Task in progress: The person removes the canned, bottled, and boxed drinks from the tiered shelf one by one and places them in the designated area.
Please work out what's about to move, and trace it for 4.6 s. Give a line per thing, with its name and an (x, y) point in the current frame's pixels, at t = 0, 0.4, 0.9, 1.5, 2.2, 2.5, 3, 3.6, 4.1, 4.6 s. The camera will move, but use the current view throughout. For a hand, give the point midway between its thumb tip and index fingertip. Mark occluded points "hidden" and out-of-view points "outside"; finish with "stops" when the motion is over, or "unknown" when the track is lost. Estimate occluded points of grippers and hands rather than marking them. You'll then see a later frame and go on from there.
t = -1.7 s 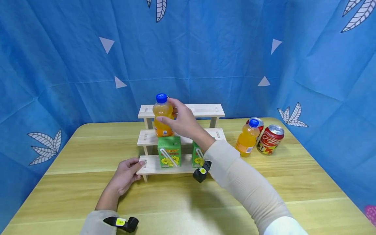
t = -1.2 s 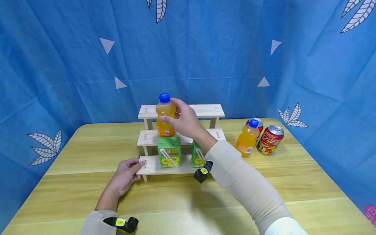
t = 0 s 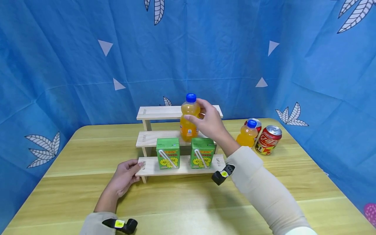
orange juice bottle with blue cap: (190, 118) (199, 117) (213, 119) (231, 121) (244, 128) (249, 134) (256, 143) (265, 146) (268, 148) (268, 148)
right hand: (192, 107) (201, 107) (215, 108) (234, 110) (249, 116) (256, 122) (261, 131) (272, 134) stops

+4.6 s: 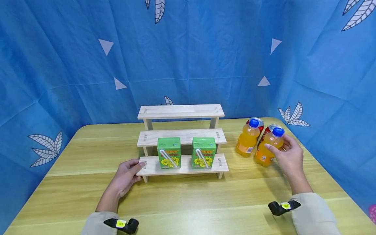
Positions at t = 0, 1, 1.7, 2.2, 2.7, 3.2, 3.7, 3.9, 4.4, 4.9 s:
right hand: (275, 137) (280, 137) (280, 129) (249, 135) (222, 140) (209, 142) (208, 142) (208, 142) (209, 142) (214, 140)

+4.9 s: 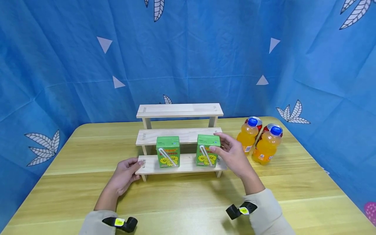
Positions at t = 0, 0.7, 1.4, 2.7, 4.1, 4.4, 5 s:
green drink carton with straw: (208, 151) (230, 148) (258, 156) (295, 165) stops
right hand: (213, 139) (237, 137) (266, 145) (304, 155) (302, 137) (264, 134) (208, 139)

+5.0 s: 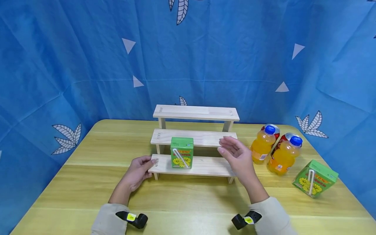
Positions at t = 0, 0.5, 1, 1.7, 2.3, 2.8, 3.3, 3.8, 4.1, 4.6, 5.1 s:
green drink carton with straw: (182, 153) (182, 153) (182, 153) (182, 153) (186, 154) (193, 154) (207, 155) (225, 156) (236, 156) (257, 160) (275, 168)
right hand: (222, 143) (197, 146) (190, 146) (189, 147) (192, 148) (200, 148) (214, 149) (233, 150) (246, 150) (267, 156) (285, 165)

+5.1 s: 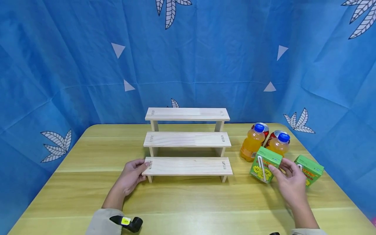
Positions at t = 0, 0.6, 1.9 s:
green drink carton with straw: (266, 165) (269, 168) (271, 171)
right hand: (275, 161) (278, 165) (280, 168)

